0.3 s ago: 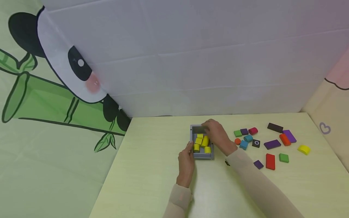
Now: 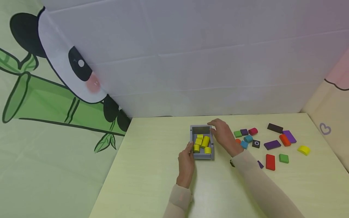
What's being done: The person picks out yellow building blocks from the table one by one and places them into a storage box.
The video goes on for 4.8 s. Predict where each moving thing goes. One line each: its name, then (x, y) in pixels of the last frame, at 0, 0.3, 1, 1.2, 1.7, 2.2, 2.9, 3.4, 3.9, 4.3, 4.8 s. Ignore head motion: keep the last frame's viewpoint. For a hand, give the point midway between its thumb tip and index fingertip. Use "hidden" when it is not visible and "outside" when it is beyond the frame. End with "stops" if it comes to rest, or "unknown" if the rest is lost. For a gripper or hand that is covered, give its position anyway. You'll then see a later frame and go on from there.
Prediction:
right hand: (204, 127) (211, 126) (230, 126) (236, 126) (250, 130) (260, 131) (282, 141) (292, 146) (294, 151) stops

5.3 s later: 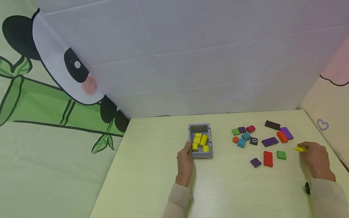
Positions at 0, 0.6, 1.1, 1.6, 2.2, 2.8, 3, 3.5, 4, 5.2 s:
yellow building block: (301, 149) (303, 147) (295, 139) (283, 133) (265, 126) (243, 125) (236, 124) (222, 126) (208, 129) (198, 144)
right hand: (297, 150) (298, 147) (290, 140) (278, 134) (258, 127) (237, 125) (231, 126) (217, 127) (204, 131) (193, 145)

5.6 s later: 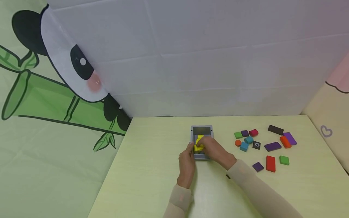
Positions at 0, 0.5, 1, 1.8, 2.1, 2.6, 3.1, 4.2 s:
right hand: (194, 148) (194, 148) (194, 147) (193, 147) (194, 146) (198, 142) (204, 138) (225, 141)

